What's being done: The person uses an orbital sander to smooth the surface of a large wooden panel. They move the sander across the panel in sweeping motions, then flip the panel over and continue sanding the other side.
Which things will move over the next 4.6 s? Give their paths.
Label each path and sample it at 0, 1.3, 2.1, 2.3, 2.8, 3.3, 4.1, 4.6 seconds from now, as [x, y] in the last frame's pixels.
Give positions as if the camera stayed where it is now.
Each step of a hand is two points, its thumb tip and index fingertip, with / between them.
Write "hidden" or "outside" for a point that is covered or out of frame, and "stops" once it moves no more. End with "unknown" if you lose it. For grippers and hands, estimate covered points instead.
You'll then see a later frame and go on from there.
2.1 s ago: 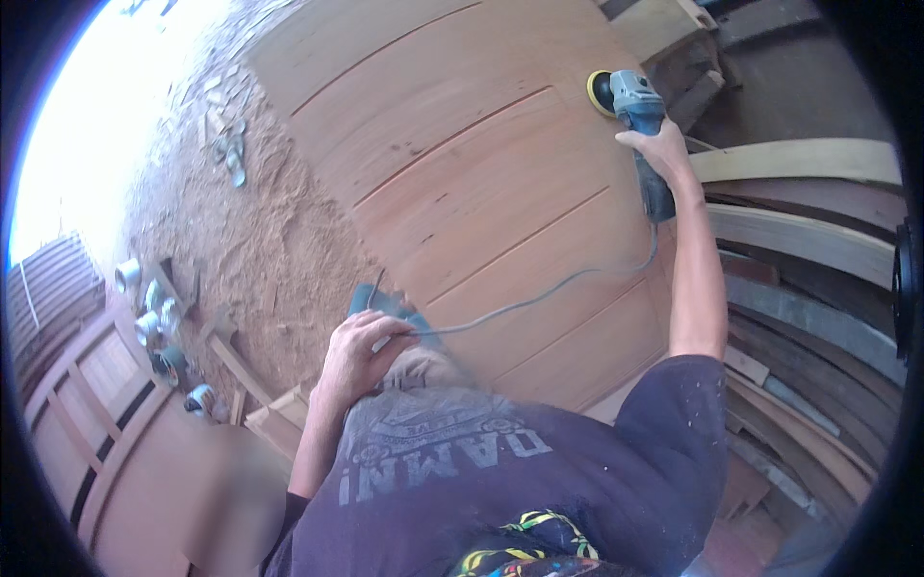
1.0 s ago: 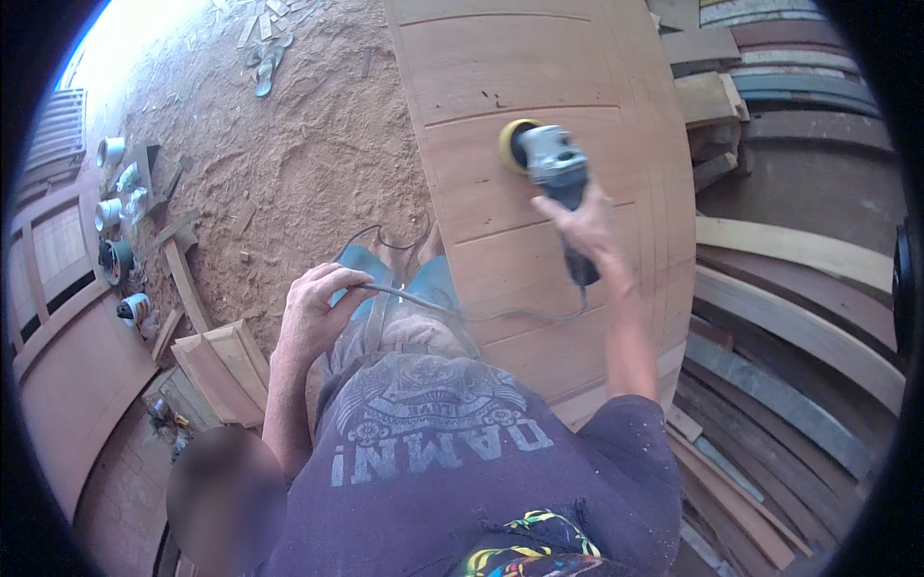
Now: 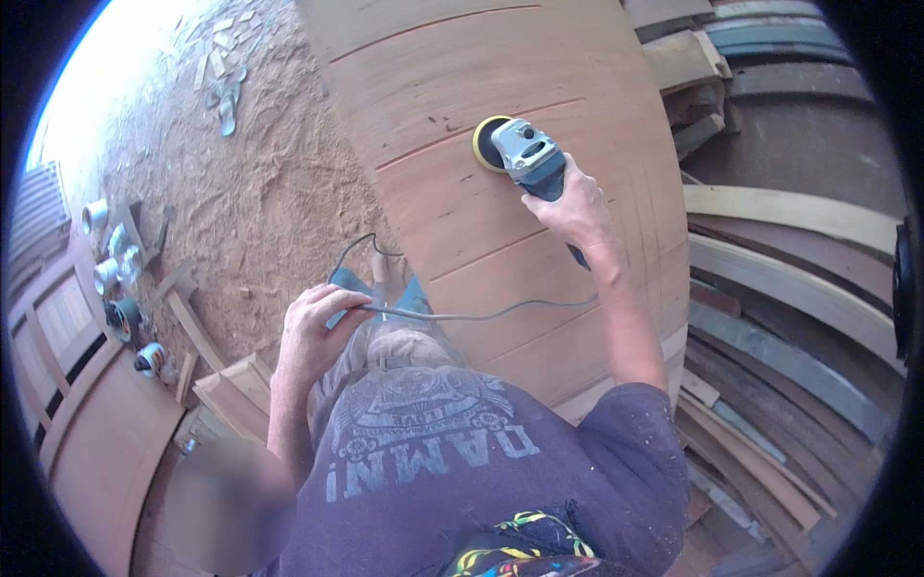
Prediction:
blue-grey sander with yellow disc: [531, 162] [669, 134] [412, 219] [457, 189] [576, 130] [648, 115] [507, 185] [493, 191]
grey power cord: [455, 317] [552, 271] [425, 341] [441, 337] [513, 300] [552, 270] [434, 337] [457, 337]
left hand: [369, 315]/[363, 303] [430, 296]/[429, 282] [367, 324]/[367, 310] [368, 323]/[366, 310] [399, 311]/[396, 299] [420, 301]/[418, 289] [366, 332]/[365, 319] [376, 335]/[375, 319]
right hand: [527, 194]/[548, 166] [655, 149]/[665, 143] [443, 254]/[458, 214] [473, 226]/[493, 195] [577, 158]/[594, 141] [636, 134]/[647, 120] [507, 227]/[528, 197] [507, 228]/[524, 197]

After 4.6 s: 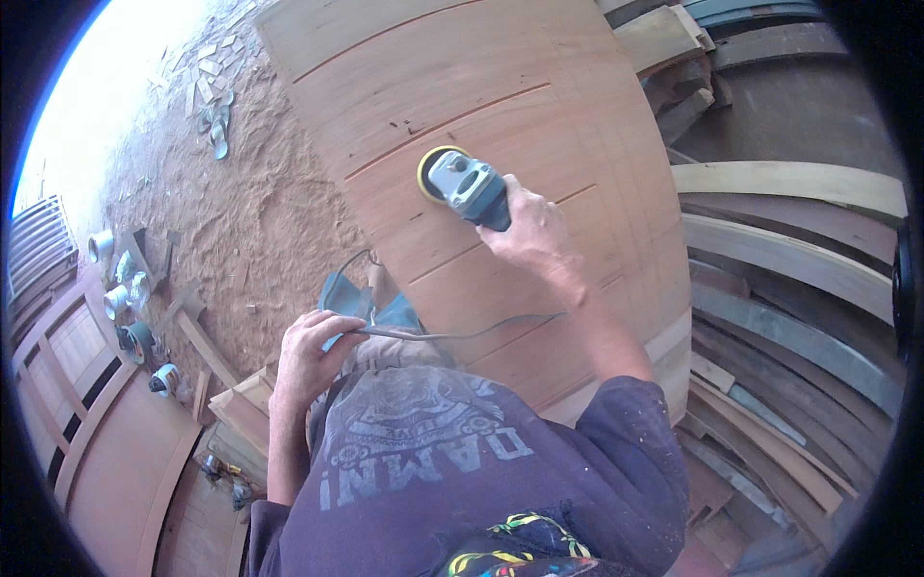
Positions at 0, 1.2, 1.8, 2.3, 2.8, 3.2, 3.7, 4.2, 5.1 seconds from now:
blue-grey sander with yellow disc: [468, 188] [660, 138] [431, 240] [554, 186] [660, 155] [668, 180] [440, 260] [549, 218] [686, 218]
grey power cord: [440, 336] [519, 286] [403, 360] [477, 338] [539, 306] [510, 318] [406, 382] [478, 361] [528, 337]
left hand: [361, 339]/[358, 324] [386, 331]/[387, 318] [338, 350]/[338, 337] [380, 337]/[382, 324] [434, 332]/[434, 318] [398, 349]/[398, 335] [339, 365]/[338, 353] [391, 356]/[394, 343] [426, 364]/[426, 352]
right hand: [484, 223]/[500, 190] [640, 151]/[649, 149] [450, 274]/[466, 242] [556, 220]/[573, 190] [647, 176]/[657, 160] [643, 191]/[653, 185] [456, 296]/[475, 261] [554, 250]/[569, 225] [664, 229]/[669, 230]

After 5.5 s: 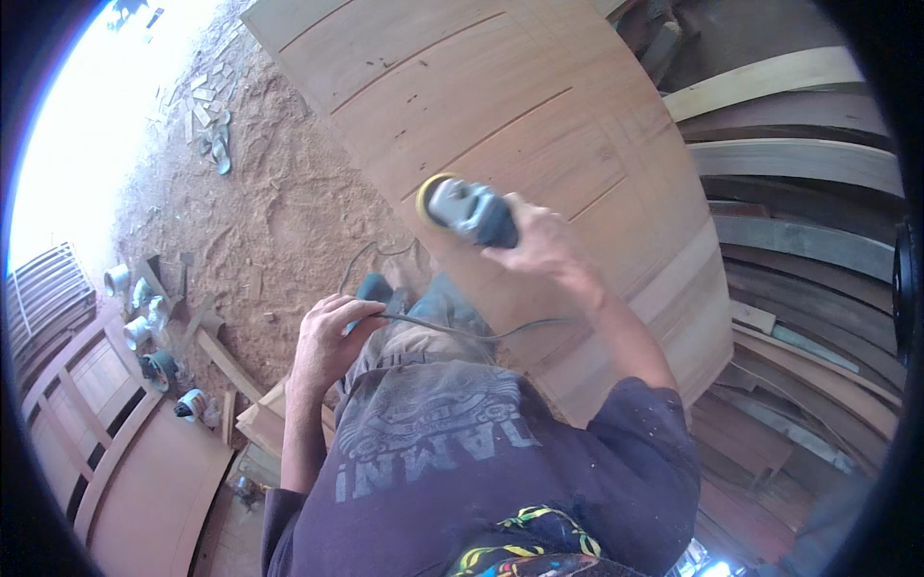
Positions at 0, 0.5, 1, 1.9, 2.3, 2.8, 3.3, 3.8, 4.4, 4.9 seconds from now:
blue-grey sander with yellow disc: [469, 211] [531, 161] [631, 106] [500, 196] [506, 204] [612, 144] [678, 113] [580, 181] [545, 200] [635, 148]
grey power cord: [450, 330] [496, 310] [568, 269] [474, 344] [477, 346] [558, 306] [602, 275] [515, 346] [521, 344] [583, 306]
left hand: [382, 324]/[380, 308] [407, 325]/[404, 310] [473, 301]/[469, 288] [404, 351]/[399, 338] [401, 358]/[397, 346] [474, 331]/[471, 318] [505, 329]/[502, 315] [432, 364]/[428, 352] [432, 359]/[428, 347] [483, 338]/[480, 325]
right hand: [493, 243]/[506, 204] [548, 195]/[557, 162] [633, 135]/[641, 117] [516, 234]/[530, 193] [526, 236]/[538, 203] [619, 171]/[624, 143] [666, 132]/[672, 123] [577, 221]/[591, 194] [565, 232]/[574, 206] [636, 177]/[645, 154]

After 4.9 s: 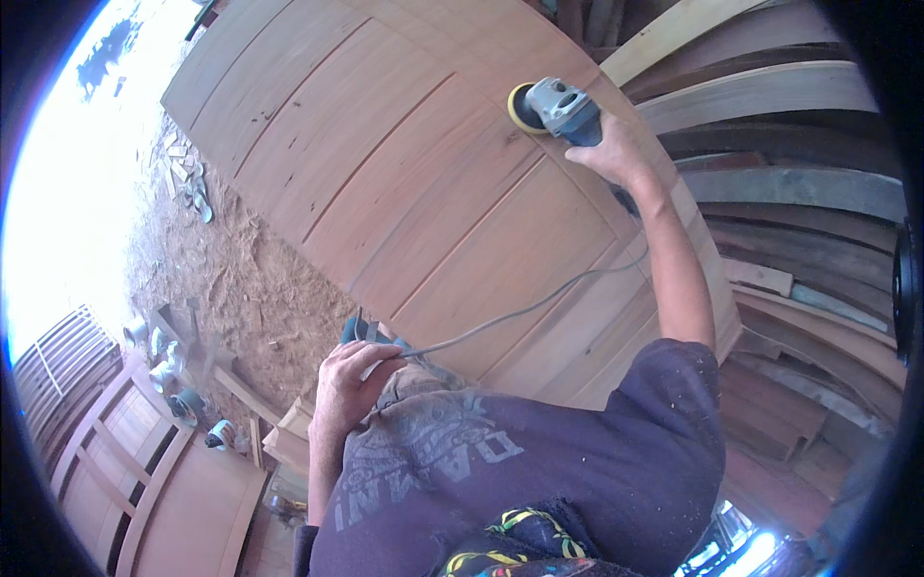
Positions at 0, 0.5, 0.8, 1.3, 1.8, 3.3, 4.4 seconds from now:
blue-grey sander with yellow disc: [566, 115] [624, 87] [514, 206] [460, 252] [552, 169] [300, 147] [433, 18]
grey power cord: [513, 314] [513, 305] [455, 375] [441, 383] [508, 344] [287, 294] [299, 198]
left hand: [401, 363]/[396, 351] [402, 372]/[398, 360] [369, 393]/[362, 383] [358, 398]/[352, 388] [405, 372]/[401, 360] [222, 313]/[215, 303] [226, 247]/[223, 237]
right hand: [573, 149]/[582, 119] [608, 111]/[617, 97] [515, 250]/[529, 217] [485, 280]/[492, 246] [567, 202]/[574, 170] [311, 179]/[331, 137] [418, 47]/[441, 40]

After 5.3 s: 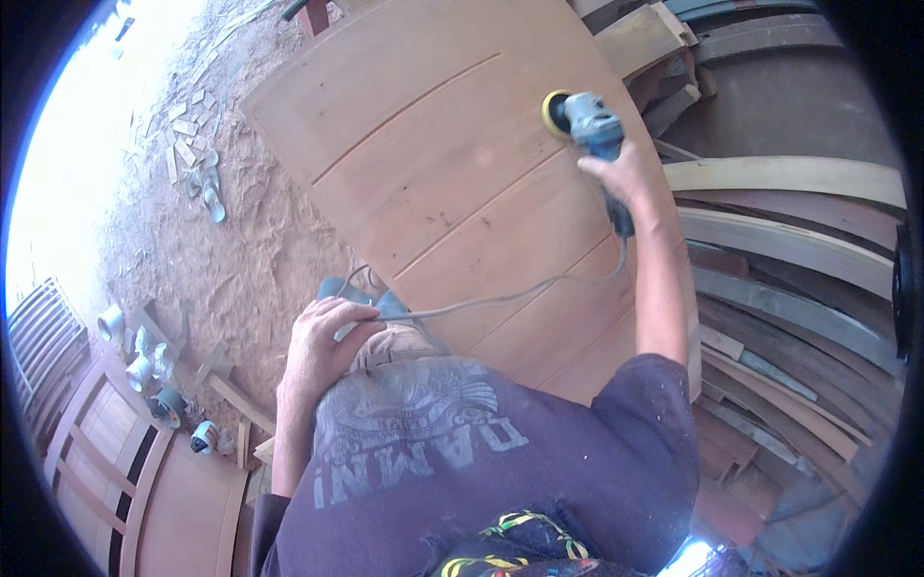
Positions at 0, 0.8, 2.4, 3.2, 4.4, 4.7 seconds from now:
blue-grey sander with yellow disc: [593, 133] [533, 137] [477, 114] [566, 60] [544, 50] [345, 148]
grey power cord: [491, 300] [459, 297] [394, 295] [450, 238] [418, 234] [338, 269]
left hand: [379, 328]/[372, 313] [353, 315]/[347, 304] [317, 314]/[309, 302] [336, 287]/[328, 275] [315, 277]/[306, 265] [287, 265]/[280, 251]
right hand: [585, 167]/[599, 152] [533, 167]/[546, 133] [479, 161]/[493, 144] [548, 88]/[562, 86] [522, 79]/[536, 75] [378, 169]/[390, 132]

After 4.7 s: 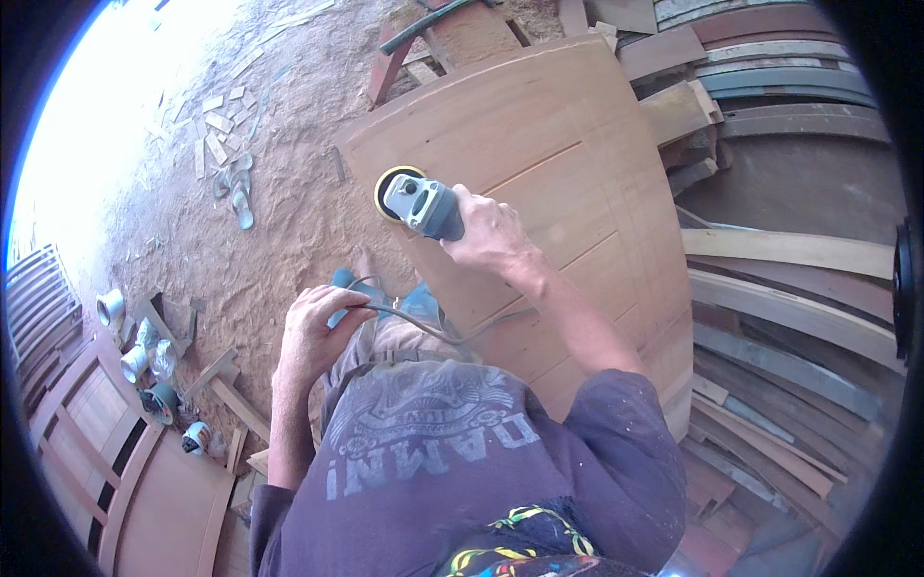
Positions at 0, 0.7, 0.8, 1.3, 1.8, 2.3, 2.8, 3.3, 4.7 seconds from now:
blue-grey sander with yellow disc: [423, 205] [584, 128] [525, 132] [531, 104] [609, 78] [530, 207] [667, 208] [606, 227] [573, 210]
grey power cord: [423, 326] [485, 292] [460, 308] [487, 275] [515, 239] [467, 323] [550, 332] [535, 345] [535, 343]
left hand: [371, 316]/[364, 302] [385, 310]/[378, 297] [376, 309]/[368, 296] [382, 291]/[374, 281] [407, 284]/[399, 273] [385, 283]/[386, 270] [461, 348]/[462, 338] [472, 341]/[474, 329] [484, 332]/[485, 322]
right hand: [455, 232]/[467, 197] [566, 153]/[577, 146] [520, 170]/[535, 153] [533, 131]/[546, 110] [595, 97]/[605, 94] [544, 241]/[549, 228] [651, 231]/[661, 224] [612, 261]/[617, 241] [593, 243]/[600, 218]

